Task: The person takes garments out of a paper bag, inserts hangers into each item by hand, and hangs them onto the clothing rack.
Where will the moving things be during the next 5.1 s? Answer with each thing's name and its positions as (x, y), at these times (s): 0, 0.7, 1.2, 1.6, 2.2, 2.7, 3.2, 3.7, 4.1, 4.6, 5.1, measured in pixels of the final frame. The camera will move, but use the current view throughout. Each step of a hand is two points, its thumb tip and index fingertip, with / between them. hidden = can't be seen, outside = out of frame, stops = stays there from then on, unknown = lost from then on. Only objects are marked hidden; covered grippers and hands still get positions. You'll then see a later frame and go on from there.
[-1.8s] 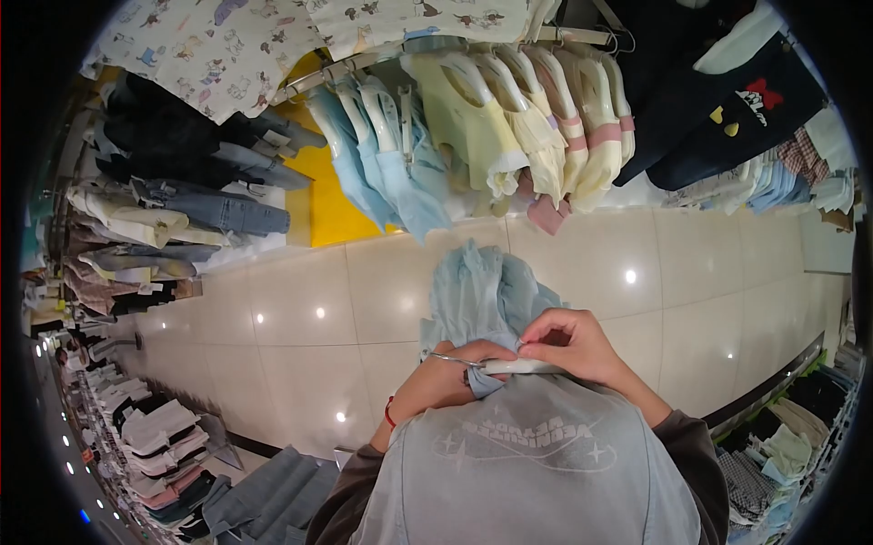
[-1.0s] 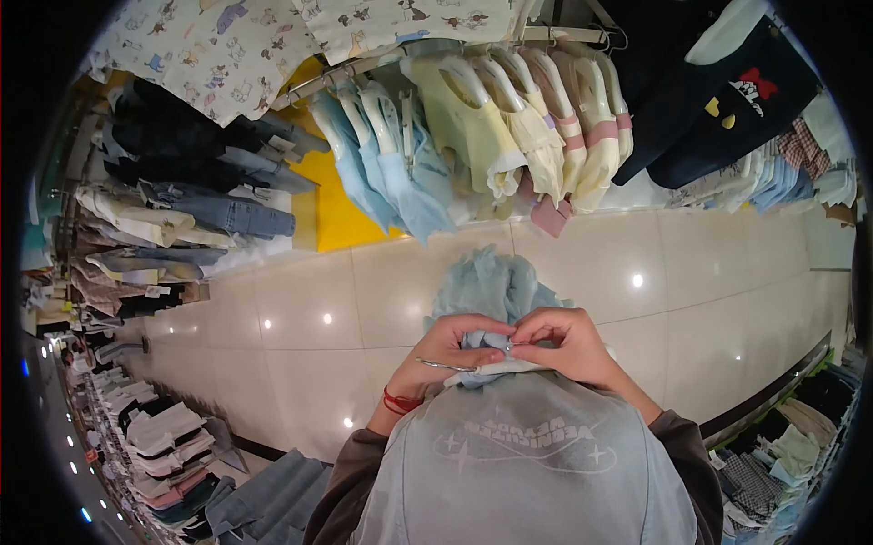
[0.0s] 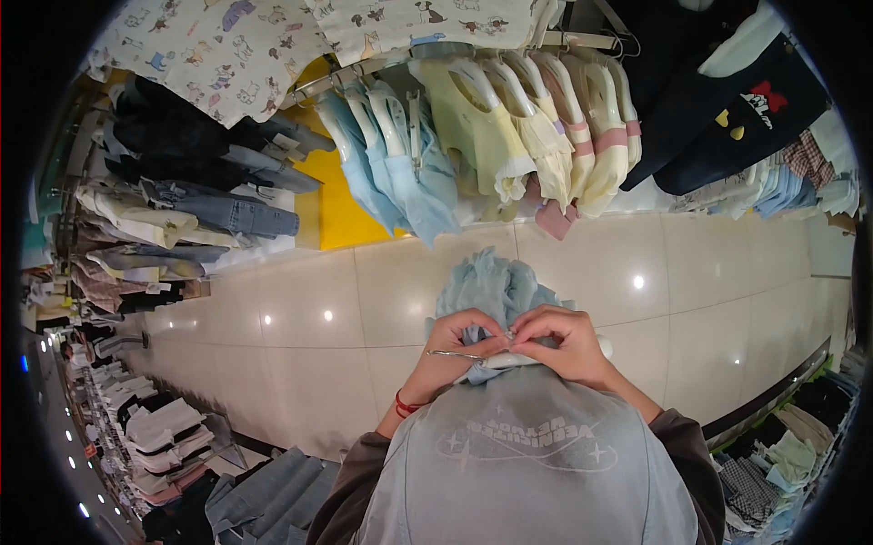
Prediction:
light blue sleeveless top: (491, 297) (493, 300) (491, 275) (461, 249) (442, 229) (432, 192) (472, 258) (469, 243) (456, 199) (431, 155) (435, 160)
white plastic hanger: (502, 360) (497, 334) (471, 241) (433, 201) (416, 166) (352, 62) (458, 238) (517, 224) (439, 126) (440, 129) (443, 122)
left hand: (504, 342)/(500, 337) (484, 359)/(483, 334) (462, 274)/(446, 248) (417, 240)/(402, 222) (390, 213)/(369, 197) (334, 136)/(307, 119) (399, 242)/(398, 216) (453, 187)/(447, 154) (401, 174)/(392, 142) (404, 174)/(395, 143) (416, 163)/(400, 140)
right hand: (519, 350)/(520, 341) (529, 353)/(529, 326) (485, 263)/(470, 231) (459, 208)/(447, 181) (508, 171)/(506, 96) (477, 222)/(477, 193) (588, 224)/(590, 183) (516, 265)/(513, 204) (441, 167)/(453, 132) (417, 120)/(429, 100) (442, 155)/(462, 132)

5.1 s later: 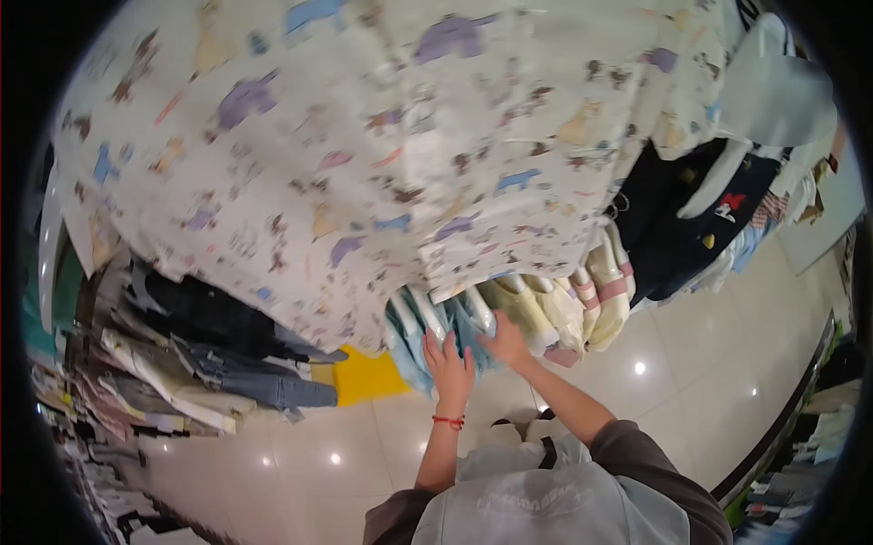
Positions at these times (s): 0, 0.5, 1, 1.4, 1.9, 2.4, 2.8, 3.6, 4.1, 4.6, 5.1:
light blue sleeveless top: (471, 338) (459, 351) stops
white printed garment: hidden hidden hidden hidden hidden hidden (824, 202) (809, 197) (798, 214) (805, 208) (829, 198)
left hand: (464, 350)/(449, 333) (550, 360)/(538, 333) (680, 336)/(681, 313) (713, 315)/(714, 296) (766, 267)/(767, 258) (802, 267)/(802, 262) (808, 240)/(807, 235) (819, 210)/(819, 210) (815, 212)/(816, 211) (819, 209)/(819, 208) (826, 208)/(822, 196)
right hand: (482, 337)/(494, 313) (554, 389)/(553, 378) (713, 394)/(711, 393) (730, 355)/(728, 354) (758, 361)/(756, 362) (781, 364)/(779, 365) (822, 265)/(821, 265) (816, 202)/(813, 199) (793, 206)/(788, 200) (807, 206)/(805, 205) (833, 200)/(828, 193)

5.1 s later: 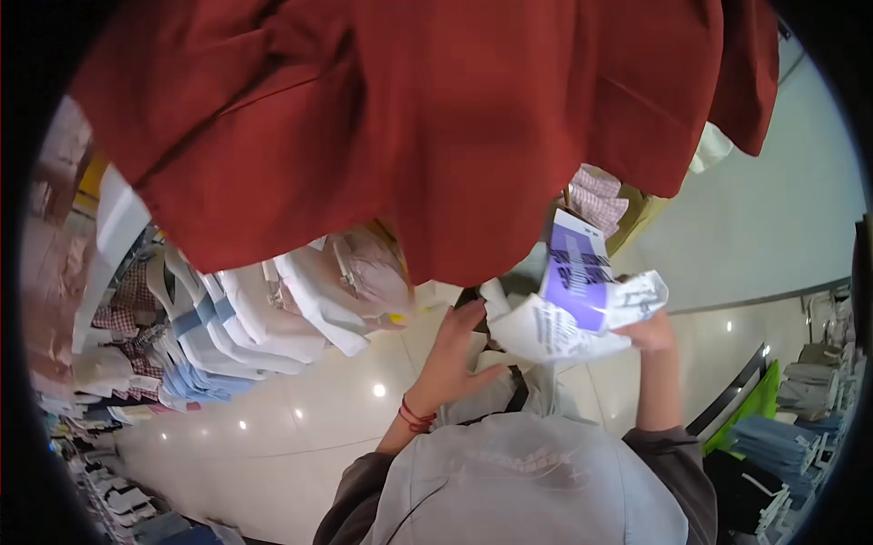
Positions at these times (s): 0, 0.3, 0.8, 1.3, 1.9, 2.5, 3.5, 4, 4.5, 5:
white printed garment: (566, 320) (466, 381) (333, 412) (289, 428) (248, 435) (240, 481) (189, 492) (159, 446) (144, 435) (135, 431)
left hand: (496, 366)/(484, 311) (412, 413)/(431, 356) (305, 459)/(302, 446) (233, 459)/(232, 441) (242, 452)/(238, 439) (210, 487)/(216, 490) (178, 500)/(178, 490) (150, 466)/(159, 454) (132, 438)/(136, 436) (130, 440)/(131, 437)
right hand: (605, 334)/(603, 282) (512, 363)/(499, 317) (356, 438)/(356, 393) (310, 406)/(303, 388) (249, 460)/(236, 429) (210, 472)/(215, 470) (189, 459)/(194, 456) (143, 439)/(145, 447) (134, 439)/(131, 425) (130, 436)/(131, 432)

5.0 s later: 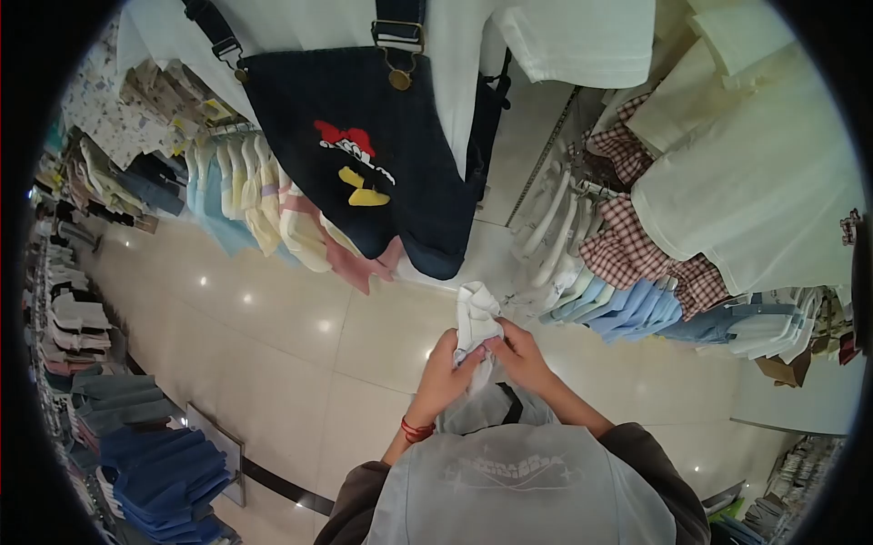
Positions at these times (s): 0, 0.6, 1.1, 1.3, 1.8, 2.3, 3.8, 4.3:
white printed garment: (477, 324) (444, 365) (477, 354) (449, 343) (440, 287) (443, 282) (445, 314) (522, 308)
white plastic hanger: (548, 218) (548, 218) (548, 218) (548, 218) (541, 233) (554, 210) (547, 349) (566, 366)
left hand: (480, 349)/(471, 340) (393, 365)/(386, 351) (424, 335)/(422, 335) (448, 345)/(447, 344) (437, 308)/(434, 306) (412, 284)/(410, 282) (433, 278)/(429, 274) (486, 326)/(490, 315)
right hand: (490, 340)/(485, 327) (490, 360)/(488, 353) (535, 347)/(542, 341) (523, 311)/(533, 285) (537, 208)/(555, 200) (545, 234)/(555, 232) (569, 387)/(576, 361) (552, 381)/(566, 352)

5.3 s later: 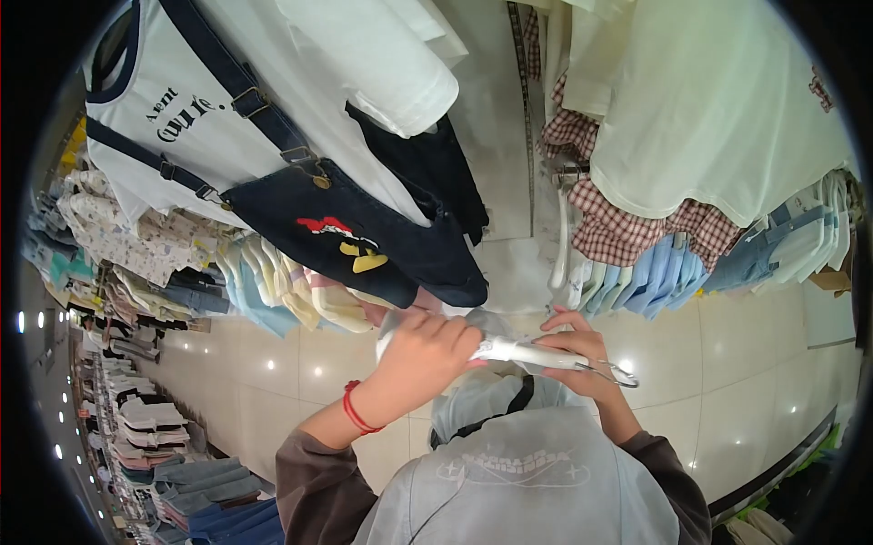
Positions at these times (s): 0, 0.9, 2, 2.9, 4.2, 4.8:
white printed garment: (471, 341) (487, 320) (517, 332) (482, 334) (474, 371) (519, 385)
white plastic hanger: (546, 357) (515, 293) (456, 350) (434, 334) (438, 374) (525, 386)
left hand: (476, 362)/(465, 337) (477, 330)/(454, 311) (444, 367)/(424, 358) (433, 362)/(412, 355) (458, 381)/(454, 357) (526, 367)/(532, 344)
right hand: (535, 375)/(536, 345) (528, 317)/(541, 296) (629, 320)/(591, 295) (532, 345)/(540, 328) (479, 393)/(475, 366) (543, 417)/(553, 397)

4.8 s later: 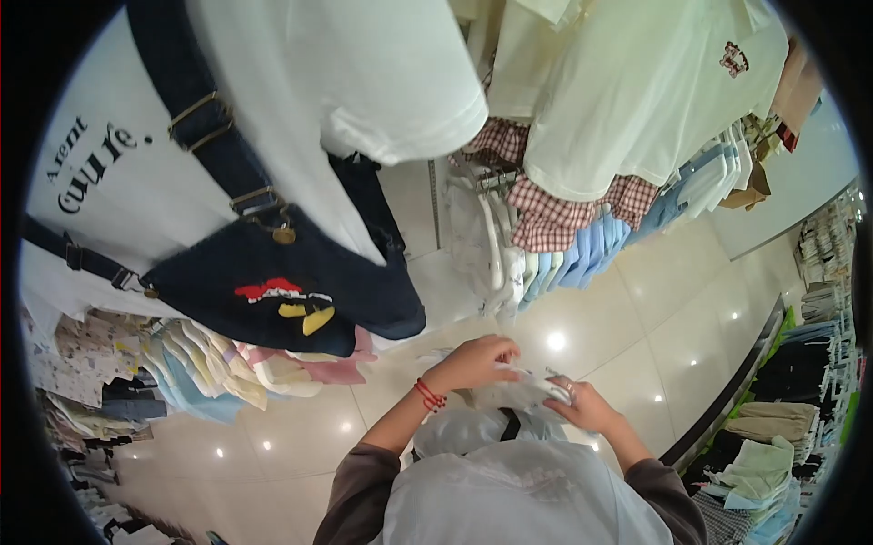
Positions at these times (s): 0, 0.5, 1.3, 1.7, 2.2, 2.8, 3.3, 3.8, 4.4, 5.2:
white printed garment: (507, 388) (533, 351) (507, 293) (486, 265) (489, 276) (500, 278) (500, 278) (500, 278) hidden hidden
white plastic hanger: (539, 384) (576, 351) (538, 242) (505, 203) (502, 220) (513, 242) hidden hidden hidden hidden
white plastic hanger: (491, 243) (487, 229) (443, 262) (446, 329) (455, 331) (525, 343) (636, 329) (694, 324) (723, 301) (769, 263)
left hand: (515, 369)/(510, 347) (499, 241)/(485, 238) (465, 280)/(457, 279) (473, 348)/(468, 350) (480, 352)/(473, 355) (549, 380)/(538, 360) (620, 364)/(615, 353) (657, 286)/(661, 293) (701, 262)/(700, 268) (763, 210)/(761, 209)
right hand: (548, 407)/(548, 385) (567, 388)/(570, 358) (514, 271)/(513, 247) (488, 228)/(491, 208) (493, 267)/(506, 236) (534, 363)/(534, 331) (640, 348)/(641, 332) (710, 335)/(709, 326) (735, 304)/(733, 300) (773, 271)/(773, 271)

